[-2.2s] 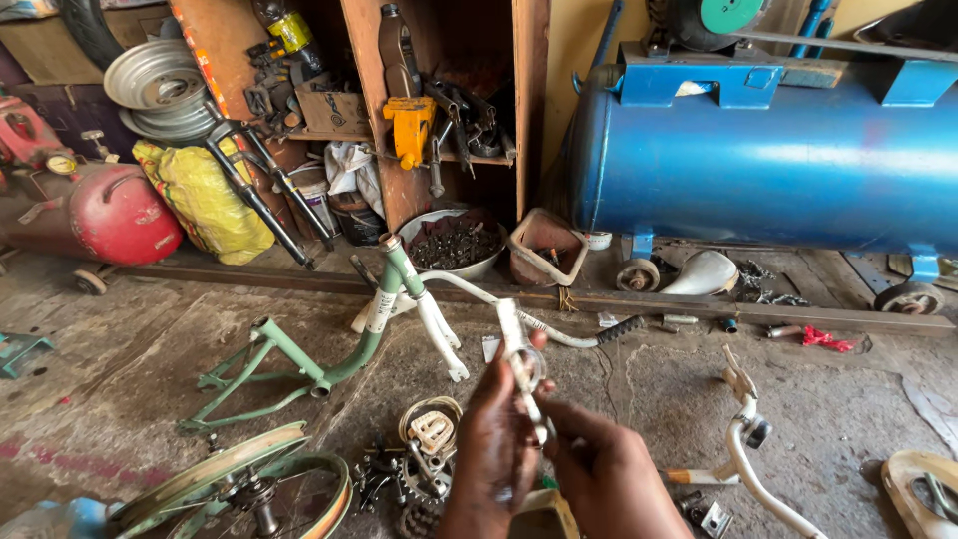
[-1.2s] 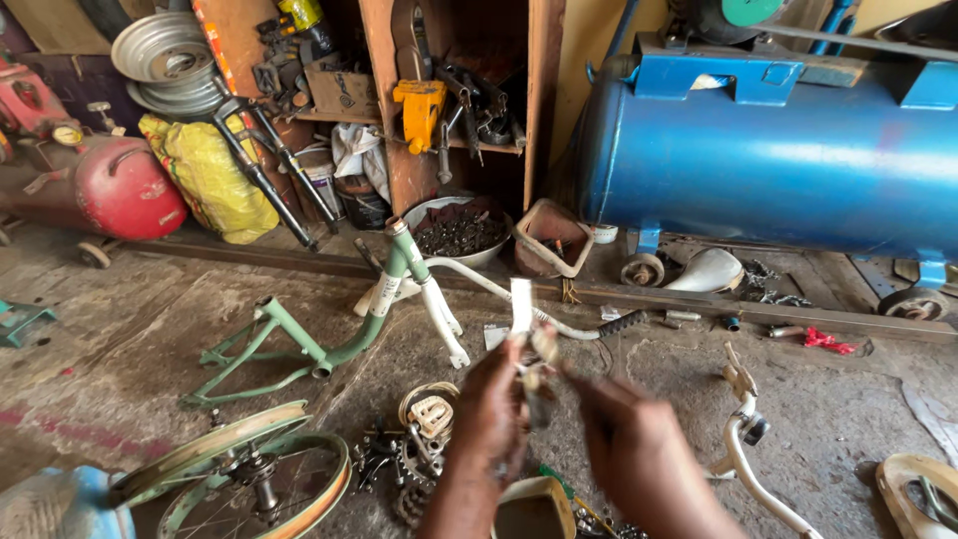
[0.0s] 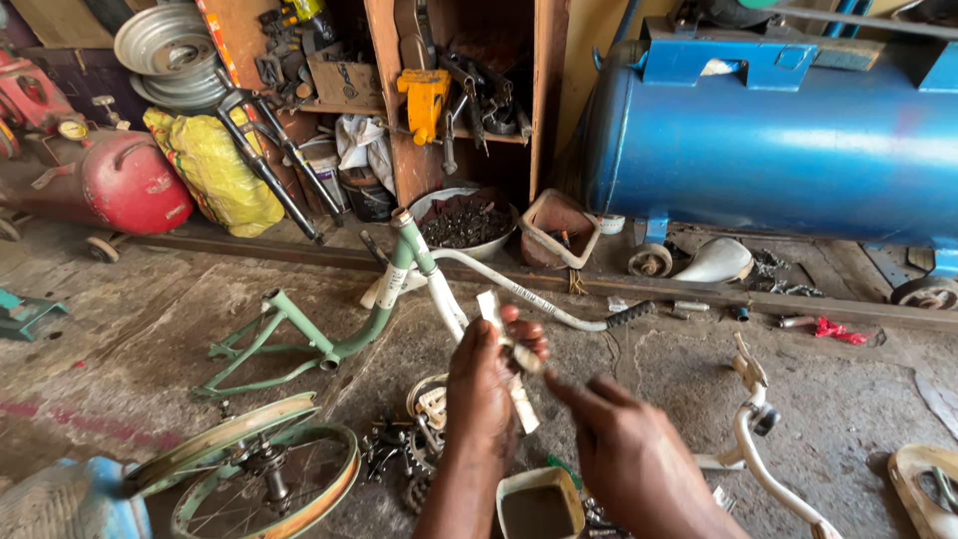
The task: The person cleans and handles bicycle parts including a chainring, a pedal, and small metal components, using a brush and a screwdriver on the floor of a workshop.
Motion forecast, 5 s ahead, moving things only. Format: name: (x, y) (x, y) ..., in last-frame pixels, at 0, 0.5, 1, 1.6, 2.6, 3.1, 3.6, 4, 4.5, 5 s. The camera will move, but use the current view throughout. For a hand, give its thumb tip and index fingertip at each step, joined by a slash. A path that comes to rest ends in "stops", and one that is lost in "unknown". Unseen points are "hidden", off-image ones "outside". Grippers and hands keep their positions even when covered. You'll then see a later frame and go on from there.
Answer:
flat metal bracket with central ring: (507, 361) (503, 359) (499, 351) (504, 363) (451, 362) (444, 367) (520, 335) (522, 320) (557, 339) (466, 413)
toothbrush: (545, 374) (532, 406) (520, 399) (526, 393) (554, 393) (531, 410) (559, 354) (569, 341) (583, 339) (584, 365)
left hand: (488, 321)/(523, 317) (463, 322)/(500, 316) (472, 320)/(509, 321) (468, 317)/(508, 319) (385, 324)/(424, 317) (390, 332)/(413, 337) (530, 347)/(541, 312) (516, 348)/(526, 300) (534, 371)/(552, 343) (479, 394)/(474, 390)
right hand: (578, 417)/(543, 377) (558, 440)/(533, 406) (542, 430)/(519, 396) (549, 430)/(526, 397) (574, 432)/(553, 391) (560, 434)/(539, 405) (578, 382)/(565, 341) (584, 372)/(573, 335) (594, 370)/(581, 330) (601, 388)/(585, 359)

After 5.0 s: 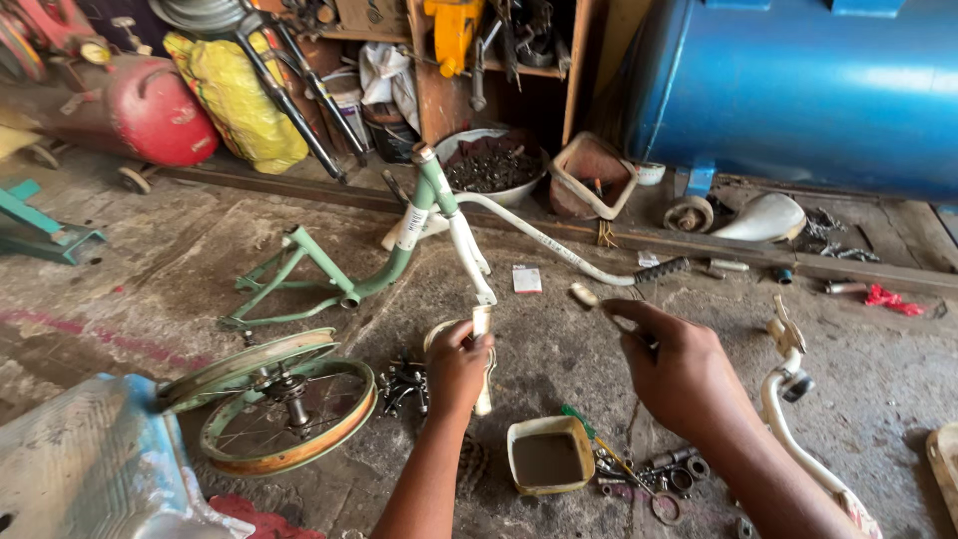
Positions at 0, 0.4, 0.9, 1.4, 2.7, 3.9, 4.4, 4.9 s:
flat metal bracket with central ring: (482, 356) (468, 365) (485, 363) (501, 361) stops
toothbrush: (606, 311) (620, 316) (747, 281) (856, 277) (894, 280) (848, 289) (844, 290) (846, 297)
left hand: (495, 338)/(490, 334) (450, 352)/(457, 353) (497, 334)/(497, 327) (702, 462)/(689, 441) (737, 468)/(730, 447) (752, 486)/(741, 464) (739, 478)/(727, 450) (761, 472)/(748, 459)
right hand: (623, 335)/(609, 305) (634, 342)/(625, 311) (762, 314)/(759, 287) (868, 319)/(857, 295) (906, 323)/(896, 303) (863, 326)/(858, 304) (854, 326)/(851, 307) (863, 332)/(860, 315)

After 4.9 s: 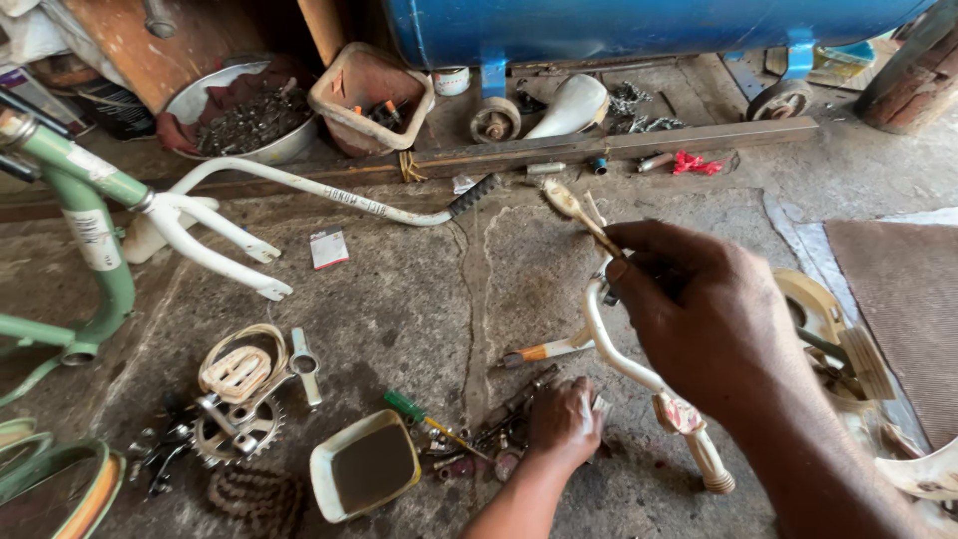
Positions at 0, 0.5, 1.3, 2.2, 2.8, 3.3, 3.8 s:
toothbrush: (590, 223) (577, 206) (567, 233) (364, 456) (410, 476) stops
round metal bearing cup: hidden (483, 408) (500, 388) (306, 417) (311, 417) (281, 337) (218, 366)
green-handled screwdriver: (431, 424) (431, 424) (431, 424) (431, 424) (475, 432) (485, 291) (479, 373)
left hand: (594, 399)/(582, 387) (498, 412)/(487, 405) (492, 398)/(497, 369) (294, 391)/(307, 387) (277, 405)/(320, 416) (247, 324)/(299, 322) (142, 324)/(260, 339)
right hand: (614, 265)/(615, 239) (604, 254)/(602, 226) (589, 268)/(581, 235) (388, 469)/(390, 455) (471, 434)/(491, 430) (418, 340)/(423, 351) (328, 400)/(360, 371)

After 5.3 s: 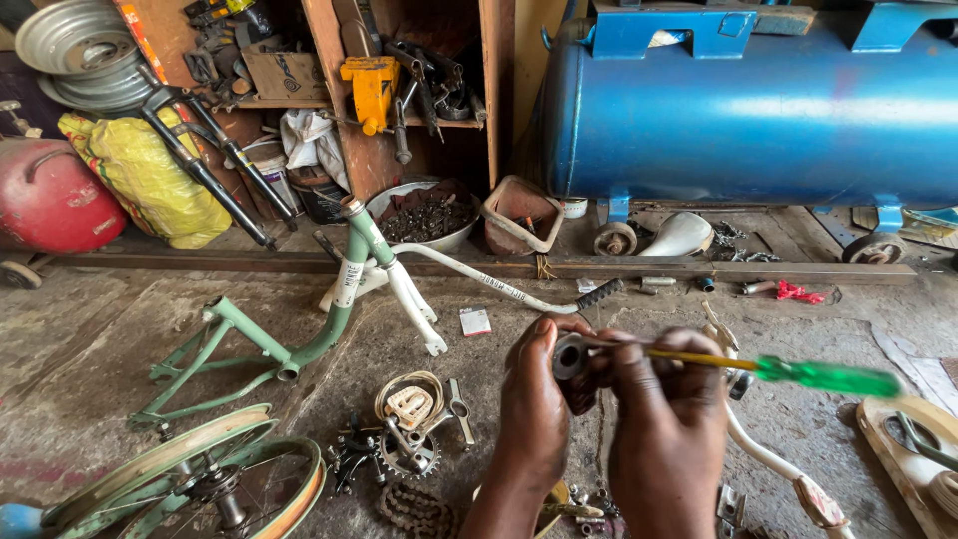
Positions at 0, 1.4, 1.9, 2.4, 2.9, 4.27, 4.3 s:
round metal bearing cup: (569, 356) (549, 343) (547, 343) (550, 347) (564, 352) (556, 316) (556, 319)
green-handled screwdriver: (744, 364) (728, 341) (729, 346) (711, 340) (727, 339) (719, 329) (739, 337)
left hand: (537, 324)/(586, 335) (510, 318)/(556, 331) (505, 321)/(555, 326) (519, 318)/(568, 331) (534, 323)/(578, 334) (551, 270)/(567, 295) (555, 272)/(564, 293)
right hand: (640, 351)/(663, 343) (611, 353)/(631, 339) (619, 355)/(642, 341) (598, 360)/(616, 345) (613, 347)/(632, 337) (642, 320)/(632, 297) (635, 318)/(622, 294)

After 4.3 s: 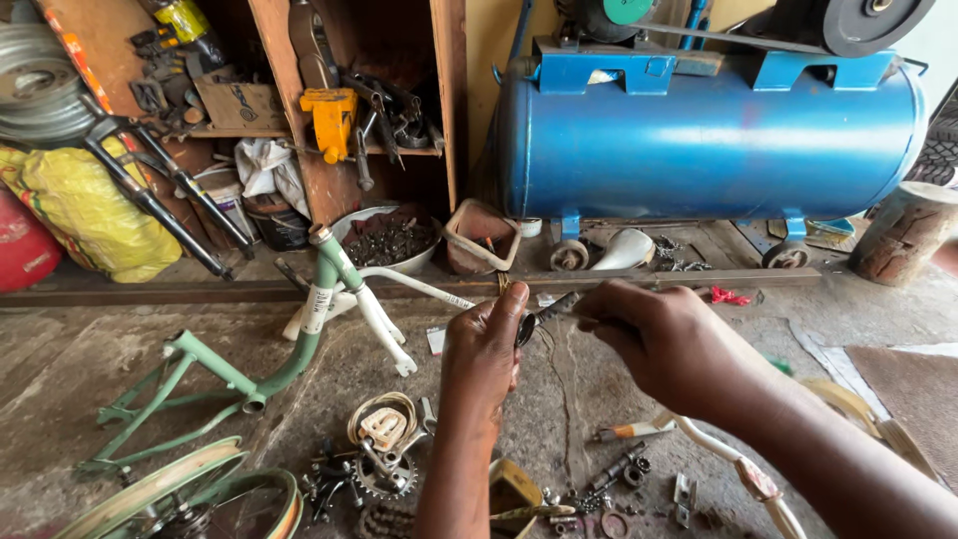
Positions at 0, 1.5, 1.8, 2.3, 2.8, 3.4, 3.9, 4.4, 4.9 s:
round metal bearing cup: (524, 328) (562, 317) (550, 307) (543, 324) (520, 325) (492, 337) (501, 343) (506, 349) (502, 340)
green-handled screwdriver: (674, 332) (706, 456) (729, 437) (677, 317) (669, 274) (655, 325) (648, 353) (632, 352) (517, 330)
left hand: (523, 286)/(528, 305) (542, 321)/(567, 293) (524, 299)/(557, 284) (522, 283)/(546, 324) (500, 285)/(520, 341) (477, 300)/(499, 339) (488, 307)/(503, 348) (489, 320)/(510, 355) (475, 324)/(518, 340)
right hand: (592, 321)/(581, 302) (604, 340)/(579, 344) (618, 336)/(605, 347) (634, 326)/(612, 296) (647, 272)/(618, 235) (619, 273)/(595, 243) (603, 298)/(603, 260) (597, 287)/(608, 289) (547, 273)/(555, 248)

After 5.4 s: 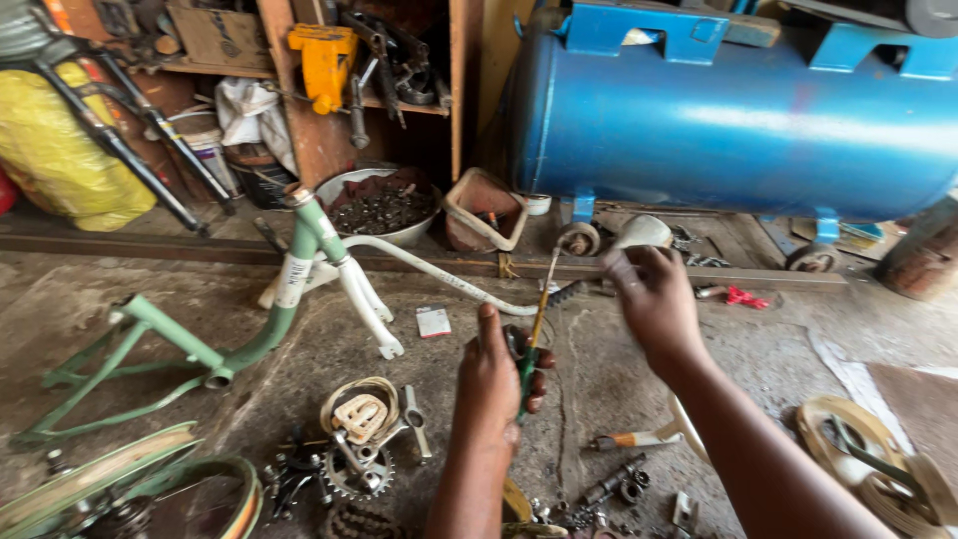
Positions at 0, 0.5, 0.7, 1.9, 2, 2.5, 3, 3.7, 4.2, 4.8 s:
toothbrush: (536, 529) (536, 529) (536, 529) (536, 529) (536, 529) (506, 490) (525, 422) (533, 410) (525, 409) (524, 482)
round metal bearing cup: (513, 341) (528, 350) (522, 351) (463, 428) (465, 429) (454, 442) (451, 410) (502, 361) (501, 358) (451, 441)
green-handled screwdriver: (534, 338) (552, 348) (548, 350) (639, 505) (610, 502) (602, 525) (602, 525) (602, 525) (602, 525) hidden
small square plastic tub: (513, 508) (513, 508) (513, 508) (513, 508) (513, 508) (489, 500) (500, 489) stops
left hand: (482, 310)/(531, 346) (496, 315)/(540, 356) (490, 312)/(535, 352) (455, 394)/(470, 417) (456, 399)/(469, 421) (451, 414)/(454, 417) (442, 388)/(464, 382) (489, 331)/(514, 328) (484, 332)/(512, 321) (437, 426)/(451, 424)
right hand: (595, 278)/(612, 246) (674, 277)/(676, 281) (669, 300)/(671, 267) (600, 490)/(604, 495) (566, 478)/(575, 476) (514, 501)/(516, 488) (543, 434)/(539, 439) (546, 396)/(538, 395) (538, 415)/(524, 415) (545, 475)/(529, 470)

